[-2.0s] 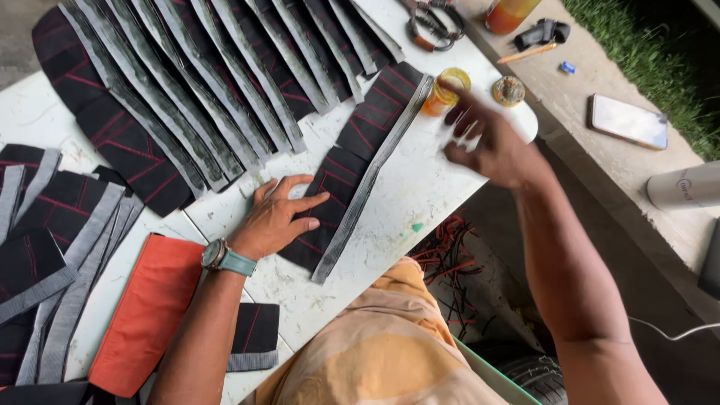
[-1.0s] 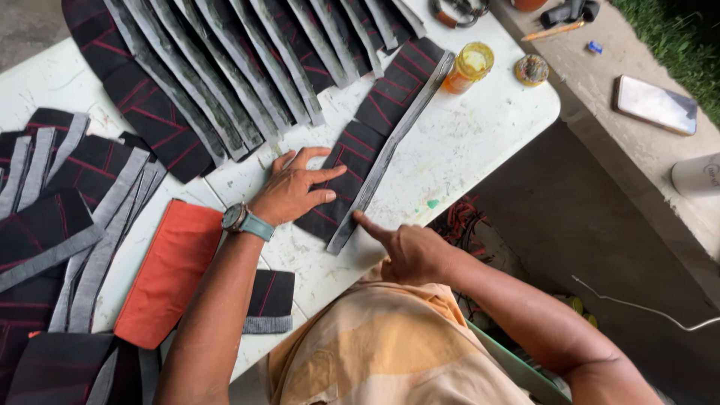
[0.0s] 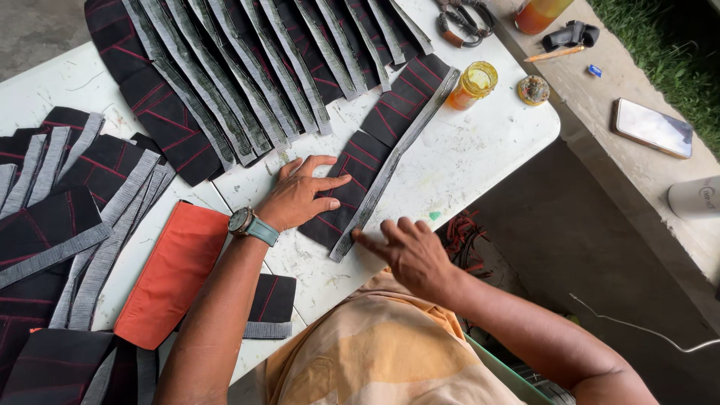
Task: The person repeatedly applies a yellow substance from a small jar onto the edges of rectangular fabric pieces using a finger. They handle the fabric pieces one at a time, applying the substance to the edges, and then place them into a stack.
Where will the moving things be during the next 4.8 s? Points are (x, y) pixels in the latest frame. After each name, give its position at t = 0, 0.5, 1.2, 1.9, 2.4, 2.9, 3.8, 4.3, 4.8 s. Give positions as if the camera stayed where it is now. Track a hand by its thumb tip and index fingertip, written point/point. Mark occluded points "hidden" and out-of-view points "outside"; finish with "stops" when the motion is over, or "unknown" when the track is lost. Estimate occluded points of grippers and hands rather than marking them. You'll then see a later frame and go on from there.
black fabric strip with red lines and grey edge: (379, 149) (377, 154) (378, 148) (344, 193) (289, 205) outside (132, 92) stops
left hand: (335, 205)/(346, 181) (337, 208)/(349, 182) (340, 199)/(327, 177) (296, 239)/(292, 202) (246, 194)/(267, 170) outside (75, 155)/(45, 140) (134, 249)/(220, 228) (364, 321)/(378, 275)
right hand: (392, 239)/(360, 216) (412, 217)/(379, 194) (442, 179)/(419, 139) (456, 137)/(432, 110) (475, 156)/(483, 111) (473, 157)/(487, 114) (470, 154)/(481, 112) (469, 153)/(480, 114) (467, 149)/(479, 113)

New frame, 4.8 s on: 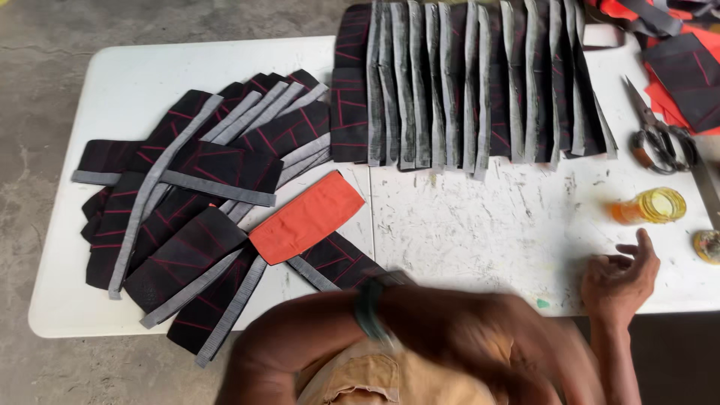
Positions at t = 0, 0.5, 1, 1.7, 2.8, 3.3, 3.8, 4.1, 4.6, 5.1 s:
black fabric strip with red lines and grey edge: (135, 188) (195, 136) (433, 157) (469, 258) (564, 237) (571, 238) (570, 239) (572, 240) (576, 238) (577, 235)
left hand: (481, 347)/(510, 317) (186, 158)/(173, 164) (365, 214)/(362, 211) (494, 309)/(514, 284) (565, 257)/(579, 248) (566, 257)/(579, 247) (562, 249)/(578, 242) (557, 245)/(577, 240) (555, 240)/(577, 237) (511, 253)/(528, 241)
right hand: (605, 259)/(637, 232) (651, 283)/(691, 257) (626, 221)/(637, 195) (639, 225)/(643, 195) (641, 303)/(654, 255) (641, 293)/(658, 247) (630, 304)/(651, 254) (576, 322)/(592, 262) (551, 310)/(556, 260) (688, 231)/(683, 191)

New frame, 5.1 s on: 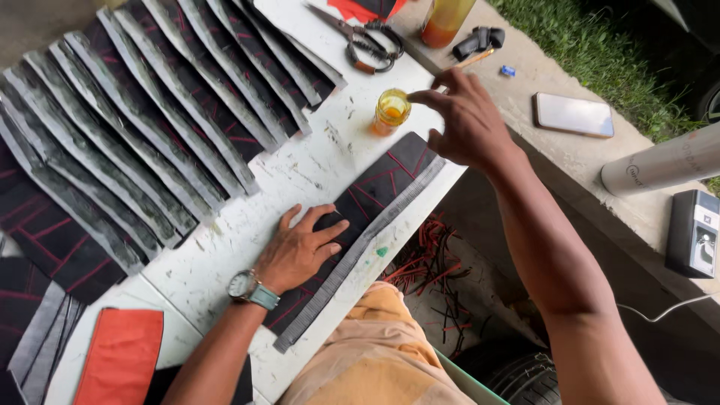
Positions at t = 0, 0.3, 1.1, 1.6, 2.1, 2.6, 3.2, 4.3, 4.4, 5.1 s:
black fabric strip with red lines and grey edge: (354, 225) (369, 204) (376, 196) (377, 198) (377, 197) (370, 203) (375, 194) (375, 195) (372, 195) (347, 269)
left hand: (338, 248)/(345, 225) (363, 225)/(367, 202) (343, 241)/(355, 208) (346, 254)/(358, 208) (347, 246)/(359, 209) (347, 245)/(357, 209) (346, 245)/(357, 208) (349, 240)/(358, 208) (350, 238)/(354, 202) (341, 241)/(347, 212)
right hand: (438, 139)/(415, 110) (420, 120)/(390, 116) (425, 250)/(412, 189) (411, 265)/(392, 218) (400, 293)/(375, 242) (415, 129)/(406, 114) (398, 306)/(377, 227) (367, 326)/(336, 288) (373, 317)/(342, 282) (449, 230)/(470, 186)

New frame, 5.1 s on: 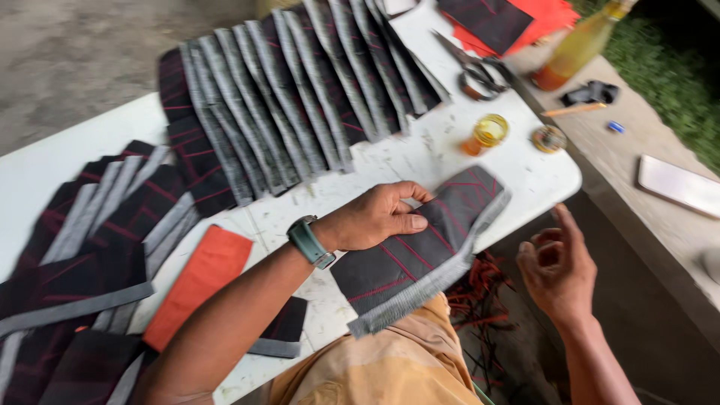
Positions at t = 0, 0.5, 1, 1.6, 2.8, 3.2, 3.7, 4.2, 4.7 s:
black fabric strip with red lines and grey edge: (422, 247) (142, 32) (173, 122) stops
black fabric strip with orange backing: (174, 321) (174, 321) (174, 321) (153, 312) (405, 252) (414, 235) (425, 229) (428, 224) (437, 215)
left hand: (424, 221)/(432, 201) outside (168, 146)/(157, 135) (215, 297)/(198, 273) (419, 228)/(429, 199) (420, 272)/(437, 234) (425, 268)/(439, 235) (434, 262)/(445, 230) (417, 239)/(431, 210)
right hand: (523, 246)/(556, 208) (523, 243)/(565, 200) (513, 244)/(547, 204) (454, 252)/(465, 212) (538, 163)/(538, 123) (485, 150)/(482, 123) (486, 139)/(484, 116) (494, 139)/(483, 111) (545, 212)/(547, 153)

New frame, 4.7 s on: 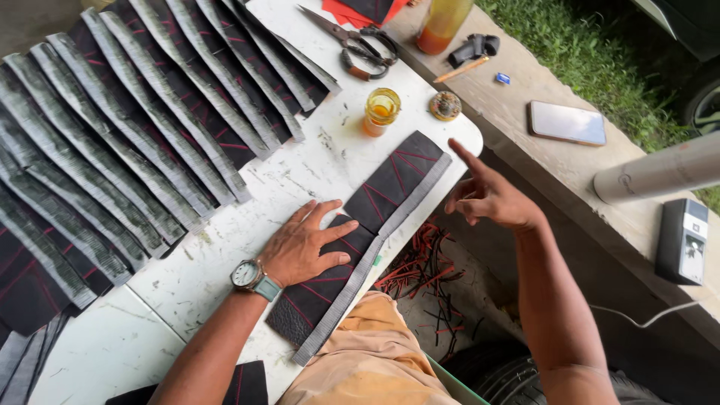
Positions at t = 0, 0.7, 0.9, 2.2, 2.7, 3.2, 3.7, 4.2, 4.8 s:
black fabric strip with orange backing: (358, 236) (357, 231) (359, 230) (362, 228) (361, 220) (370, 208) (374, 198) stops
left hand: (344, 262)/(352, 226) (346, 260)/(354, 223) (347, 258)/(355, 221) (347, 256)/(352, 219) (348, 247)/(353, 212) (341, 249)/(351, 212) (350, 263)/(366, 232) (352, 263)/(364, 231) (345, 253)/(362, 224)
right hand: (463, 207)/(453, 141) (434, 255)/(416, 196) (416, 277)/(390, 226) (412, 254)/(399, 220) (415, 155)/(411, 127) (410, 112)/(376, 101) (427, 263)/(404, 188) (411, 255)/(395, 214) (400, 290)/(380, 226)

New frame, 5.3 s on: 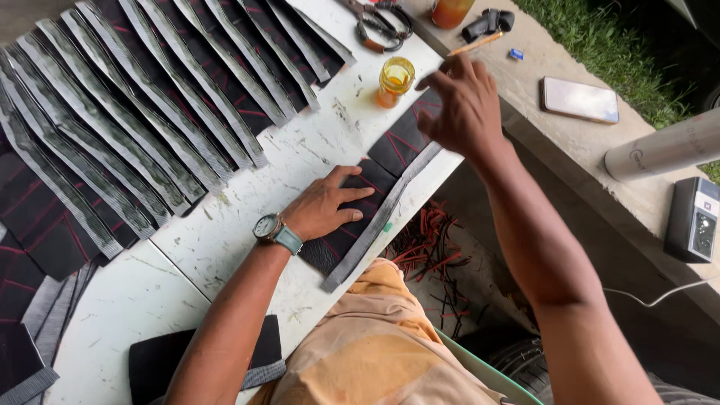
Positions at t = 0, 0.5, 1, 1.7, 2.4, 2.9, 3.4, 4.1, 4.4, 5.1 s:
black fabric strip with orange backing: (382, 178) (379, 176) (380, 171) (384, 169) (383, 167) (383, 166) (382, 169) (381, 162) (379, 161) (380, 172)
left hand: (357, 222)/(368, 195) (331, 234)/(344, 197) (334, 232)/(347, 195) (336, 230)/(349, 193) (337, 230)/(349, 193) (338, 228)/(349, 192) (334, 231)/(348, 193) (336, 227)/(350, 187) (335, 228)/(349, 187) (349, 216)/(341, 185)
right hand: (423, 123)/(422, 98) (403, 91)/(398, 78) (405, 289)/(375, 221) (368, 307)/(367, 259) (379, 284)/(347, 257) (397, 267)/(362, 241) (433, 199)/(409, 167) (481, 127)/(454, 99) (450, 147)/(443, 117) (469, 151)/(456, 126)

